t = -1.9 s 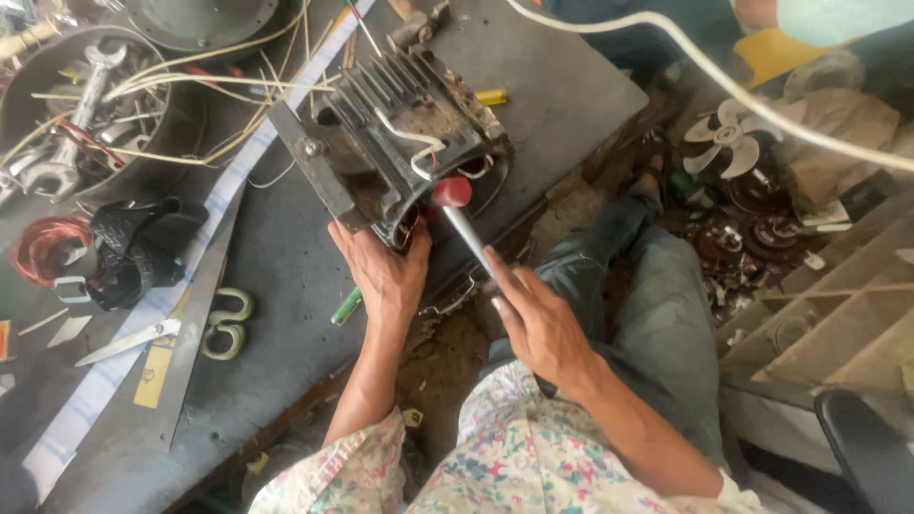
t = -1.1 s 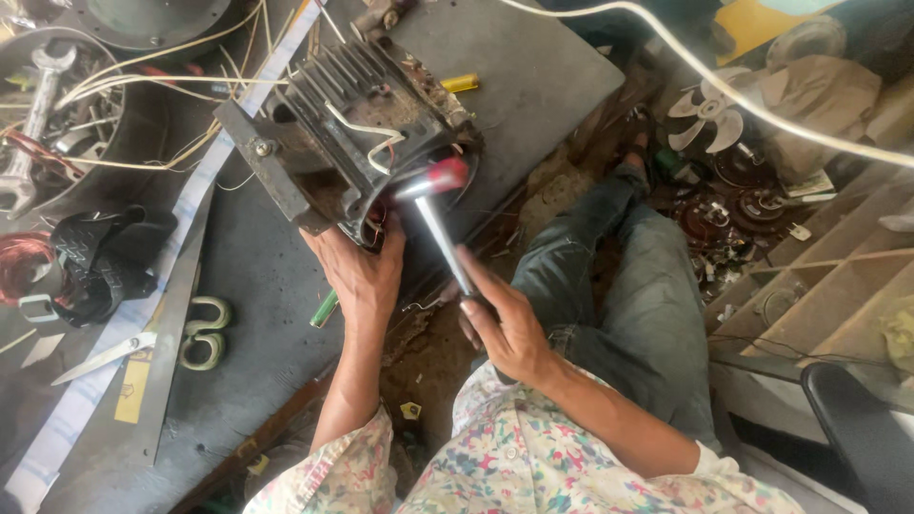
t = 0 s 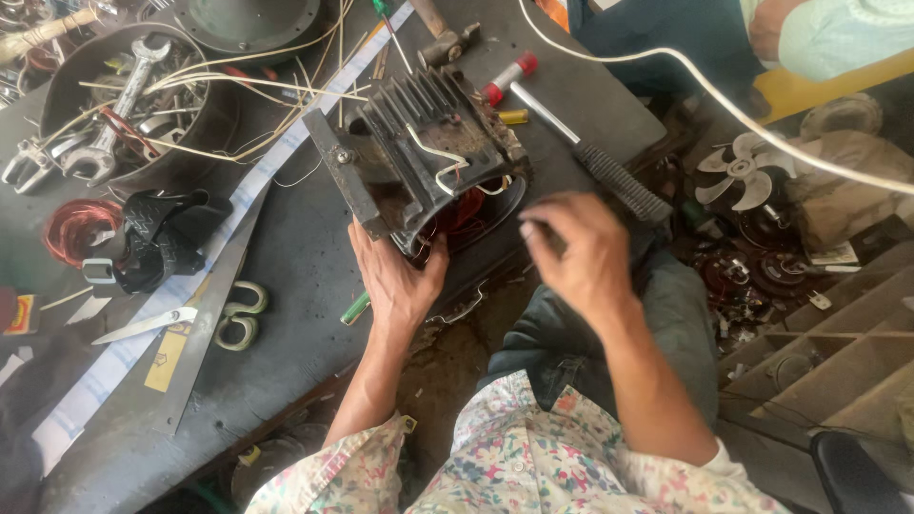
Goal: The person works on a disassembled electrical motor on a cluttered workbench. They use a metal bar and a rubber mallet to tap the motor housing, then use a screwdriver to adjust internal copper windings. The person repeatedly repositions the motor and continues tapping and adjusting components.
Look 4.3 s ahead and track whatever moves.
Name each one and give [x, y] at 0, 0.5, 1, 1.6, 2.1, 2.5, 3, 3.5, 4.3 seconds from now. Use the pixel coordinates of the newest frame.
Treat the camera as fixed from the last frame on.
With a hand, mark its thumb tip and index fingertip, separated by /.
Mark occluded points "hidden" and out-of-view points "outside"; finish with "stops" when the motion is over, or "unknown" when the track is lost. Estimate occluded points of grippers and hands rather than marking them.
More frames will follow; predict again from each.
small green-handled screwdriver: [356, 308] [331, 282] [350, 275] stops
left hand: [439, 240]/[394, 201] [427, 252]/[380, 177] [485, 323]/[495, 286] [484, 301]/[478, 223] [480, 298]/[482, 223] [477, 301]/[476, 226] [474, 304]/[478, 232] [476, 306]/[478, 239] [428, 267]/[286, 108]
right hand: [524, 225]/[529, 216] [512, 273]/[505, 251] [526, 309]/[517, 290] [498, 285]/[498, 273] [495, 279]/[496, 272] [509, 259]/[512, 242] [519, 262]/[508, 247] [510, 258]/[505, 242] [524, 227]/[566, 170]

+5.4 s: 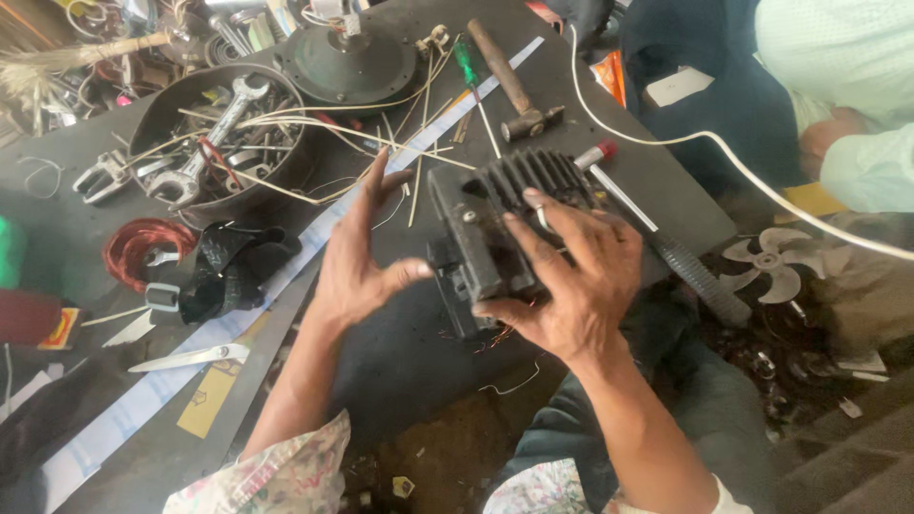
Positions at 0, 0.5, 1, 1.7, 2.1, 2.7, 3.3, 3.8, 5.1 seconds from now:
black finned motor housing: [517, 228] [514, 234] [456, 222] [457, 208] [455, 208] [459, 209] [448, 201] stops
yellow-handled screwdriver: [600, 187] [600, 187] [600, 187] [600, 187] [600, 187] [600, 187] [600, 187] [583, 186] [532, 260]
left hand: [439, 277]/[379, 156] [487, 304]/[446, 169] [458, 286]/[381, 159] [465, 271]/[383, 155] [458, 275]/[384, 156] [444, 251]/[383, 158] [397, 225]/[391, 144] [424, 213]/[404, 158] [426, 211]/[403, 154]
right hand: [472, 306]/[515, 214] [643, 238]/[603, 186] [591, 194]/[533, 161] [523, 237]/[560, 167] [519, 242]/[573, 160] [542, 242]/[588, 188] [560, 246]/[577, 207] [602, 216]/[602, 194] [535, 283]/[532, 260]

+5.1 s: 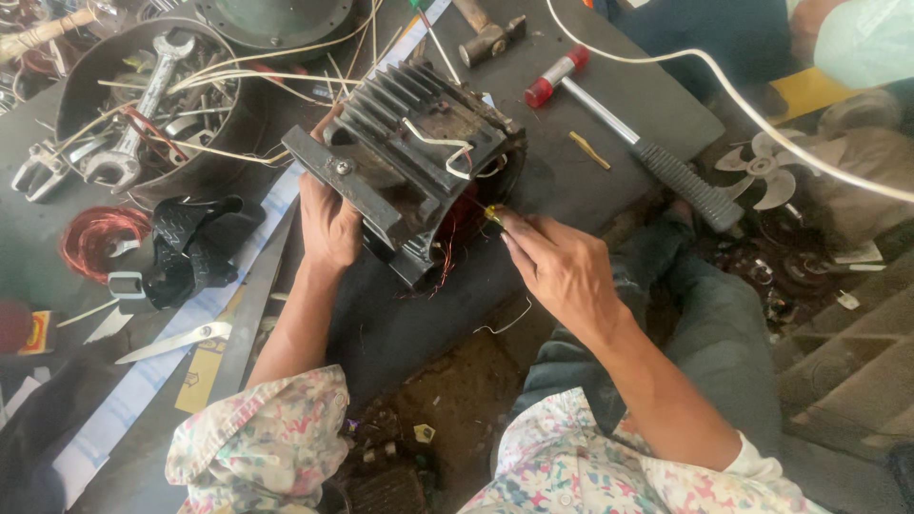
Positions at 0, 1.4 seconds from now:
right hand: [508, 236]/[501, 212] [476, 213]/[462, 185]

